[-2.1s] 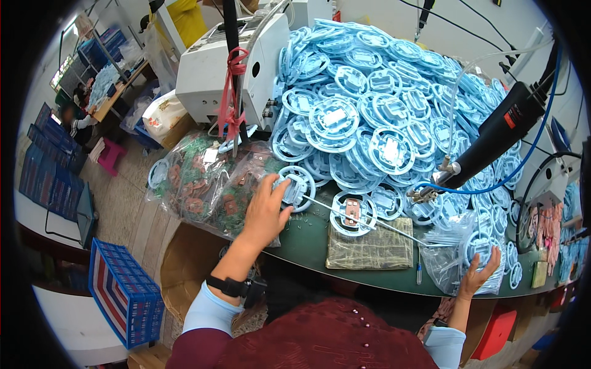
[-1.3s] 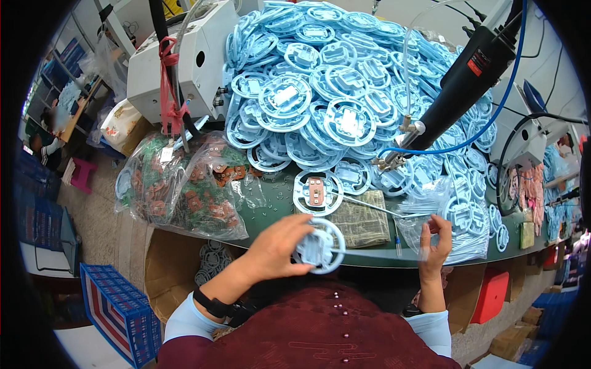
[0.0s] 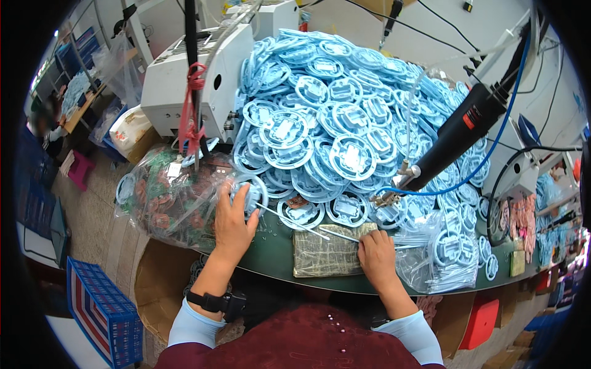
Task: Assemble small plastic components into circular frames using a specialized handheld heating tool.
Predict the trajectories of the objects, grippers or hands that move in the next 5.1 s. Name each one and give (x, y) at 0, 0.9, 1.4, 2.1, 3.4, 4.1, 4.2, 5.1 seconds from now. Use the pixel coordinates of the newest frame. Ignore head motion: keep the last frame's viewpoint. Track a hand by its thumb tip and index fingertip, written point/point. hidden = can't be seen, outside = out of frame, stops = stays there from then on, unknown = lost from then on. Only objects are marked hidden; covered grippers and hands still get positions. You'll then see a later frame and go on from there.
light blue circular frame base: (301, 211) (300, 214) (331, 250) (346, 254) (342, 252) stops
small brown circuit board: (296, 202) (313, 232) (322, 249) (326, 253) stops
thin light blue rod: (356, 240) (312, 242) (342, 275) (344, 291) (371, 262) (368, 261) stops
left hand: (254, 212)/(248, 190) (286, 211)/(297, 199) (314, 279)/(324, 257) (319, 259)/(327, 252) (321, 269)/(328, 249) (328, 279)/(330, 249) stops
right hand: (361, 245)/(362, 242) (327, 232)/(320, 219) (354, 260)/(348, 247) (344, 279)/(342, 268) (376, 275)/(376, 262) (374, 267)/(373, 262) (373, 267)/(372, 262) (369, 264)/(371, 261)

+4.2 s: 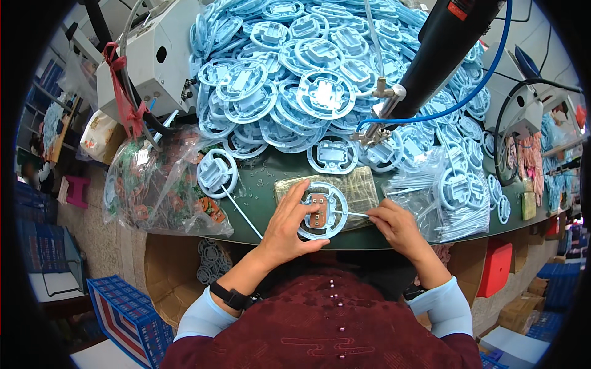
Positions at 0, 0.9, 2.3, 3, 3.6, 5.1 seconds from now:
black electric screwdriver with blue hose: (439, 46) (439, 46) (439, 46) (454, 50) (461, 94) (443, 79)
right hand: (372, 220)/(370, 214) (367, 216)/(368, 212) (365, 219)/(365, 217) (421, 81)/(422, 46) (369, 136)/(386, 72) (351, 108)/(372, 40)

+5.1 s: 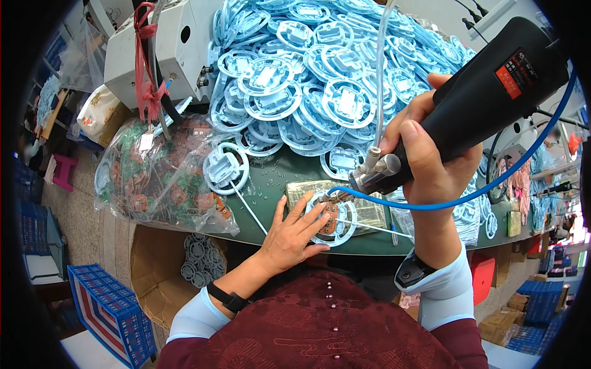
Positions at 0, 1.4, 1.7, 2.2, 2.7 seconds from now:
light blue circular frame base: (331, 218) (334, 204) stops
small brown circuit board: (328, 217) (334, 200) stops
black electric screwdriver with blue hose: (466, 109) (483, 142) (468, 133) (484, 138) (482, 136)
left hand: (325, 250)/(329, 216) (328, 234)/(333, 207) stops
right hand: (404, 126)/(427, 69) (417, 170)/(448, 107) (392, 174)/(422, 120) (419, 172)/(451, 112) (420, 166)/(448, 111)

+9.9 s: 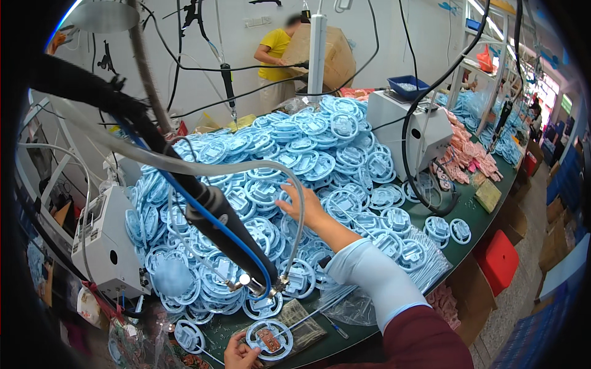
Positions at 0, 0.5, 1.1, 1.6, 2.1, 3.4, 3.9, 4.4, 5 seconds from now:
thin light blue rod: (314, 314) (315, 312) (320, 312) (308, 321) hidden hidden hidden (317, 325) (323, 320)
light blue circular frame cover: hidden (347, 181) (359, 199) (387, 258) (294, 323) (284, 335) (272, 342) (263, 343) (273, 346)
left hand: (258, 348)/(248, 332) (258, 348)/(251, 337) (262, 346)/(254, 334) (264, 359)/(256, 349) (261, 352)/(257, 339) (262, 351)/(260, 339) (256, 351)/(256, 341) (258, 355)/(260, 352) (260, 352)/(263, 339)
right hand: (285, 200)/(290, 183) (370, 170)/(371, 171) (355, 182)/(363, 185) (399, 276)/(393, 269) (308, 336)/(298, 301) (298, 357)/(270, 312) (283, 364)/(260, 320) (272, 355)/(247, 321) (286, 364)/(257, 328)

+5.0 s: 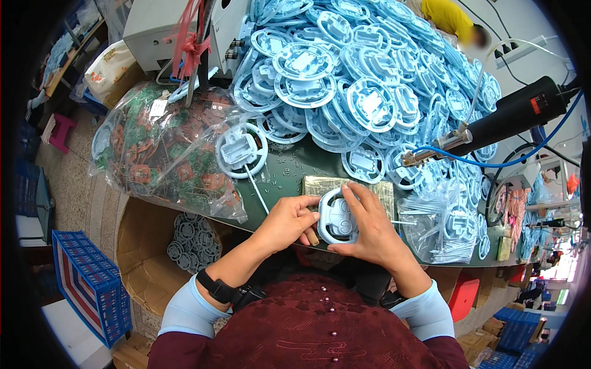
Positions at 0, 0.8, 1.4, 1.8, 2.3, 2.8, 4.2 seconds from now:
light blue circular frame base: (339, 220) (338, 219) (352, 209) (338, 216) stops
thin light blue rod: (395, 221) (394, 221) (405, 215) (387, 232) stops
black electric screwdriver with blue hose: (511, 115) (511, 115) (511, 115) (520, 119) (497, 114) (521, 129) (527, 145)
left hand: (319, 216)/(324, 202) (323, 211)/(326, 204) (326, 214)/(331, 200) (304, 226)/(318, 206) (326, 237)/(324, 181) (326, 236)/(319, 177) (326, 235)/(326, 189)
right hand: (335, 246)/(347, 187) (328, 246)/(342, 192) (483, 159)/(495, 140) (489, 112)/(495, 79) (447, 113)/(458, 81) (489, 117)/(497, 76) (479, 142)/(494, 89)

